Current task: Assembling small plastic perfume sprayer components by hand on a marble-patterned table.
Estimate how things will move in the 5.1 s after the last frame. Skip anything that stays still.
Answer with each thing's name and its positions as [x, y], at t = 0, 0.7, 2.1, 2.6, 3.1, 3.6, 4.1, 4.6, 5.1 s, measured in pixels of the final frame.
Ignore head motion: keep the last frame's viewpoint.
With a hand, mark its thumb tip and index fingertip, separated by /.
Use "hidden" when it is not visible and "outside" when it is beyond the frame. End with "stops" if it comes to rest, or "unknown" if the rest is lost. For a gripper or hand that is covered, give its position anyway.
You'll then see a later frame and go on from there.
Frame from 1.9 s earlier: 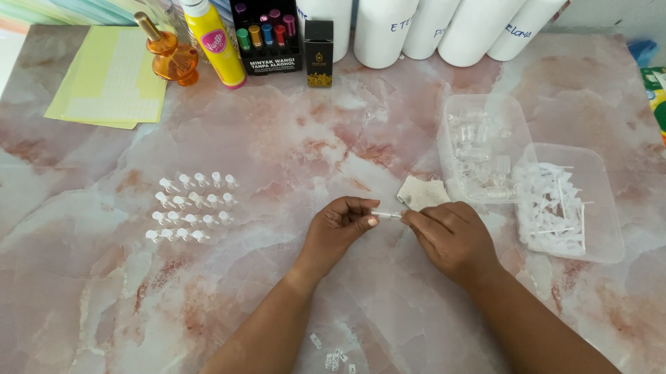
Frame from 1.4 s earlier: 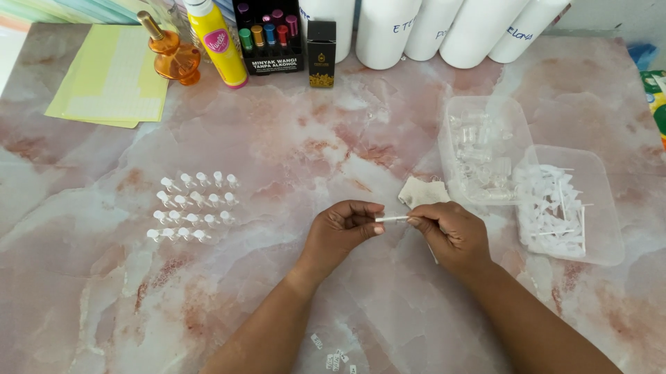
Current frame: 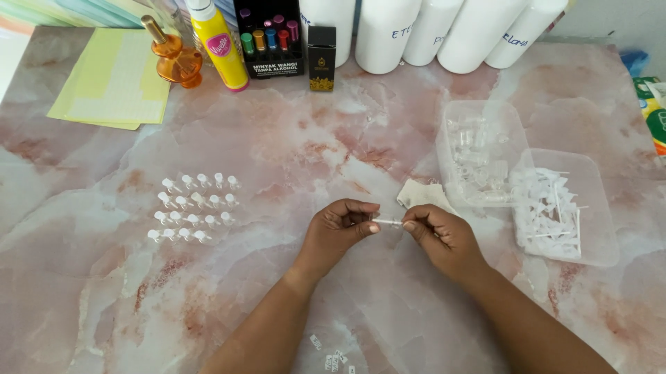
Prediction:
left hand: [381, 226]/[376, 209] [377, 218]/[374, 202] [377, 215]/[368, 196] [385, 231]/[384, 209] [380, 220]/[381, 224] [376, 209]/[380, 229] [376, 209]/[375, 242] [370, 211]/[382, 232] [381, 225]/[382, 226]
right hand: [408, 221]/[402, 224] [412, 216]/[406, 220] [412, 214]/[406, 220] [416, 214]/[410, 220] [416, 214]/[409, 220] [417, 210]/[411, 217] [403, 224]/[397, 224] [413, 226]/[410, 221] [426, 222]/[420, 216]

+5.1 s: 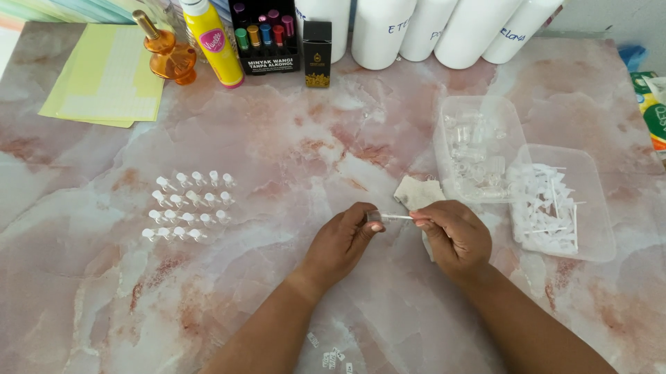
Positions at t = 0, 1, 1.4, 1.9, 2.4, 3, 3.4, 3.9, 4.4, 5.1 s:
white cotton swab: [404, 217] [399, 217] [397, 215] [397, 211] [396, 209] [401, 223] [410, 221] [397, 210] [389, 209] [394, 218]
left hand: [377, 220]/[378, 222] [385, 225]/[381, 214] [382, 224]/[379, 206] [382, 222]/[384, 202] [382, 223]/[380, 200] [387, 223]/[389, 207] [388, 231]/[388, 211] [379, 220]/[377, 200] [374, 214]/[372, 197] [380, 224]/[377, 203]
right hand: [422, 218]/[416, 211] [420, 207]/[409, 216] [417, 205]/[405, 215] [416, 199]/[406, 208] [413, 199]/[405, 206] [412, 217]/[404, 216] [420, 221]/[418, 217] [411, 200]/[404, 210] [404, 221]/[395, 204] [406, 214]/[405, 212]

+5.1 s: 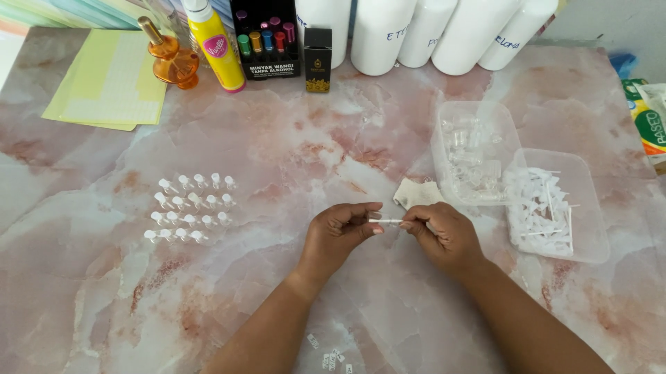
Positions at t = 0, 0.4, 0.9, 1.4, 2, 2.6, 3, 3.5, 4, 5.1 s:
left hand: [380, 227]/[378, 207] [379, 226]/[376, 203] [381, 228]/[377, 203] [382, 229]/[380, 202] [377, 224]/[377, 207] [380, 225]/[378, 205] [380, 225]/[377, 210] [381, 226]/[366, 233] [376, 222]/[369, 220] [383, 229]/[381, 218]
right hand: [406, 218]/[405, 215] [403, 220]/[399, 214] [402, 214]/[396, 215] [409, 215]/[404, 210] [407, 216]/[404, 212] [402, 217]/[398, 215] [398, 223]/[396, 221] [400, 225]/[397, 220] [399, 218]/[394, 215] [419, 213]/[405, 220]

